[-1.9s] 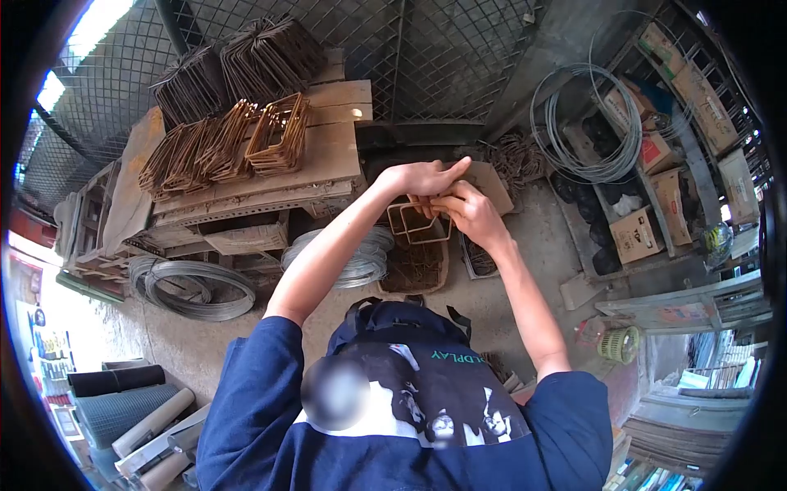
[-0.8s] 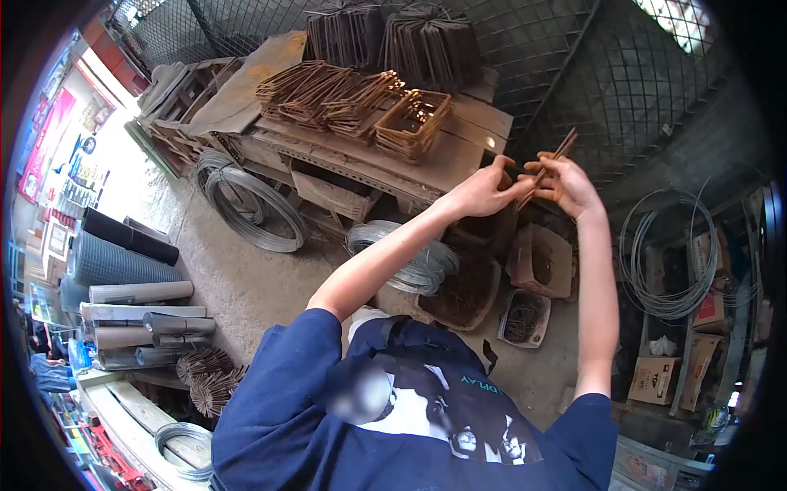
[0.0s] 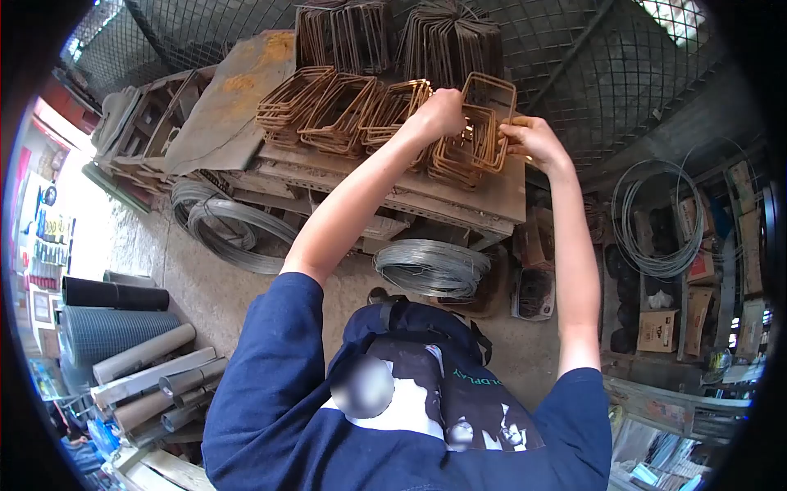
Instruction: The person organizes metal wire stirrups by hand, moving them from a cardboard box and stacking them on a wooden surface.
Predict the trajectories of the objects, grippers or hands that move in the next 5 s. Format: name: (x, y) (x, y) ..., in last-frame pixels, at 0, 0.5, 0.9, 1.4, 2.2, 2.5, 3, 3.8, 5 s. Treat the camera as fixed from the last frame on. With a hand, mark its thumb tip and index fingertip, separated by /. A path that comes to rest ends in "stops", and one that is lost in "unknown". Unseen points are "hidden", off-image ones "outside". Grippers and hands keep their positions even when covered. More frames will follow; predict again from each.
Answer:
rusty rectangular wire stirrups: (484, 123) (475, 133) (465, 130) stops
rusty rectangular wire stirrups: hidden hidden hidden hidden hidden hidden hidden (483, 280) (582, 239)
left hand: (460, 123)/(453, 113) (464, 142)/(452, 123) (545, 149)/(539, 128) (605, 272)/(597, 264) (484, 311)/(477, 314) (470, 305)/(466, 304) (466, 301)/(462, 303) (466, 290)/(464, 300) (574, 240)/(572, 242)
right hand: (502, 124)/(500, 125) (491, 135)/(504, 135) (551, 178)/(548, 185) (571, 289)/(563, 295) (505, 318)/(504, 324) (490, 302)/(492, 306) (476, 254)/(477, 254) (495, 267)/(494, 268) (593, 246)/(586, 241)

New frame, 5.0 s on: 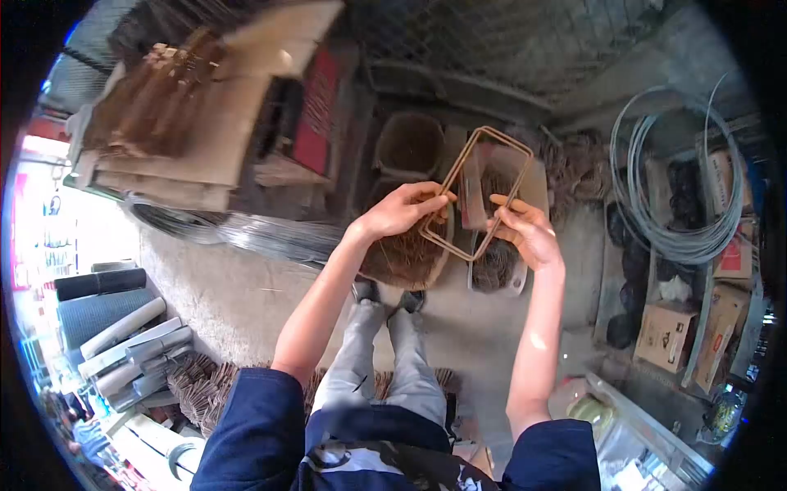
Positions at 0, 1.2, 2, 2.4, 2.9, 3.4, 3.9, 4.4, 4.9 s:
rusty rectangular wire stirrups: (477, 194) (185, 127) (217, 109) (229, 108) (229, 102) stops
left hand: (445, 197)/(453, 201) (102, 134)/(148, 109) (183, 185)/(184, 162) (200, 172)/(201, 159) (208, 144)/(223, 118) (473, 219)/(468, 208) (400, 282)/(395, 283) (400, 275)/(396, 275) (410, 258)/(409, 251)
right hand: (504, 210)/(494, 199) (191, 77)/(195, 78) (240, 115)/(260, 106) (247, 102)/(271, 92) (327, 80)/(353, 97) (514, 237)/(511, 250) (446, 295)/(446, 301) (429, 281)/(431, 284) (420, 253)/(425, 247)

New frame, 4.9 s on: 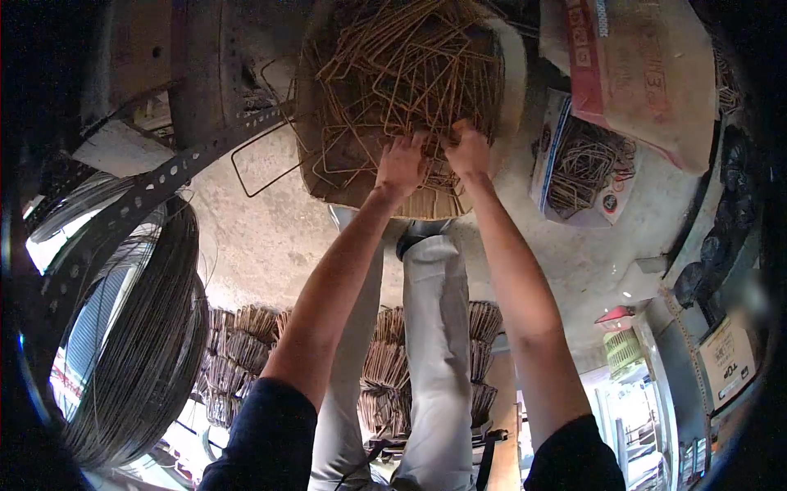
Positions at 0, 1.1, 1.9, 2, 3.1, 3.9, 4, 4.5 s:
left hand: (425, 158)/(419, 139) (446, 188)/(445, 153) unknown
right hand: (445, 141)/(456, 125) (559, 208)/(547, 191) unknown

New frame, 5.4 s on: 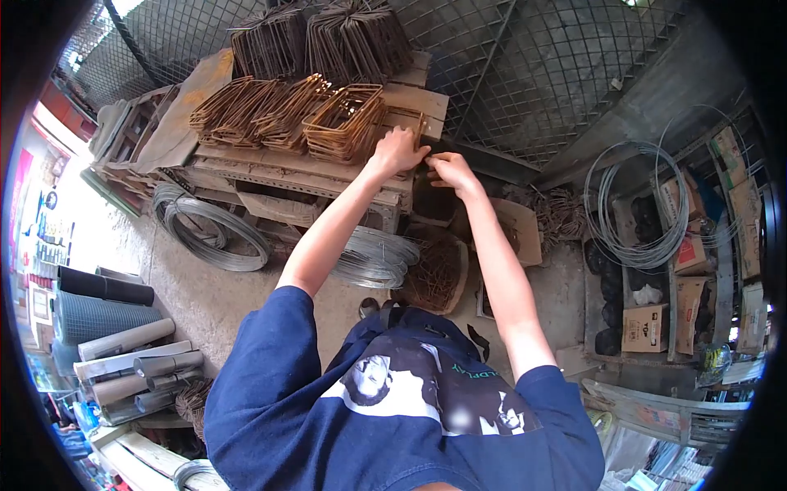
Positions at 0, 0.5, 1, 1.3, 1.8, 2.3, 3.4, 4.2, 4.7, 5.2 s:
rusty rectangular wire stirrups: hidden hidden hidden hidden hidden hidden (466, 234) (566, 127) (546, 129) (482, 104)
left hand: (429, 149)/(410, 137) (513, 214)/(503, 207) (446, 295)/(440, 302) (429, 288)/(425, 292) (422, 267)/(417, 265) (417, 273)/(414, 272) (438, 270)/(439, 274) (527, 102)/(534, 119) (551, 99)/(537, 115) (483, 93)/(478, 88)
right hand: (428, 160)/(427, 163) (502, 231)/(500, 237) (470, 303)/(470, 307) (451, 297)/(452, 298) (446, 244)/(447, 239) (447, 239)/(443, 234) (488, 231)/(489, 231) (617, 140)/(615, 137) (586, 93)/(576, 89) (525, 115)/(494, 126)

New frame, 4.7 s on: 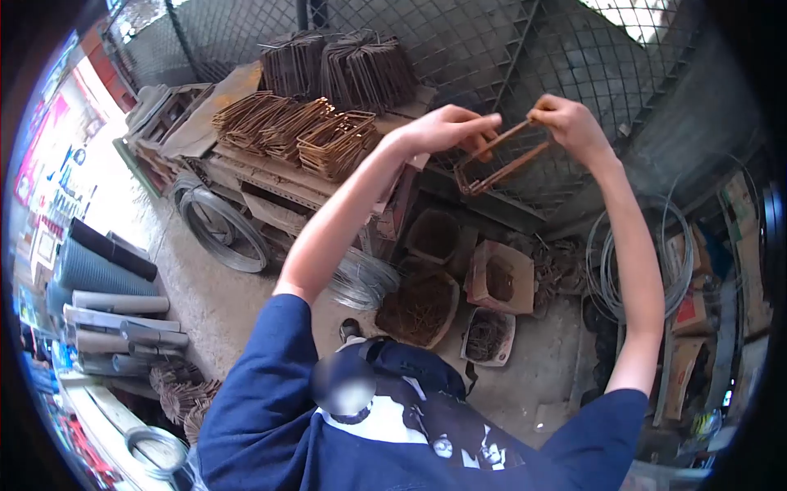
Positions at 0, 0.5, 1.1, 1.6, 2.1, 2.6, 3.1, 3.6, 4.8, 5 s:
rusty rectangular wire stirrups: (502, 156) (446, 133) (404, 154) (379, 165) stops
left hand: (494, 121)/(490, 141) (441, 120)/(440, 116) (390, 148)/(373, 142) (390, 160)/(370, 146) (420, 168)/(407, 158) (496, 255)/(485, 256) (418, 338)/(412, 343) (410, 313)/(407, 316) (410, 311)/(406, 312) (418, 292)/(425, 303)
right hand: (545, 117)/(534, 114) (495, 147)/(471, 159) (415, 152)/(414, 155) (389, 159)/(396, 168) (440, 178)/(444, 186) (496, 278)/(493, 284) (455, 341)/(452, 345) (431, 315)/(430, 318) (435, 281)/(434, 283) (443, 279)/(440, 281)

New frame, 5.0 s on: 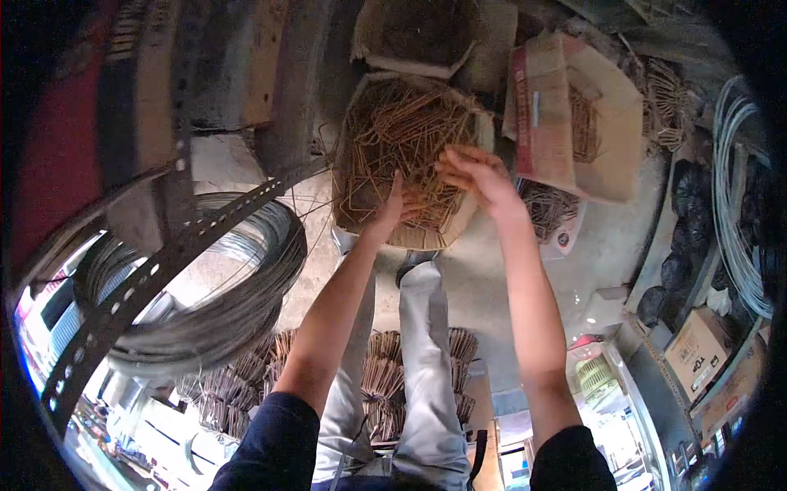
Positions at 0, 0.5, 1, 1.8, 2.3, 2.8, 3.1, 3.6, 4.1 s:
rusty rectangular wire stirrups: (425, 184) (704, 287) hidden hidden hidden hidden hidden hidden hidden
left hand: (397, 173)/(421, 188) (669, 389)/(665, 340) unknown
right hand: (455, 151)/(448, 148) (709, 353)/(699, 299) unknown

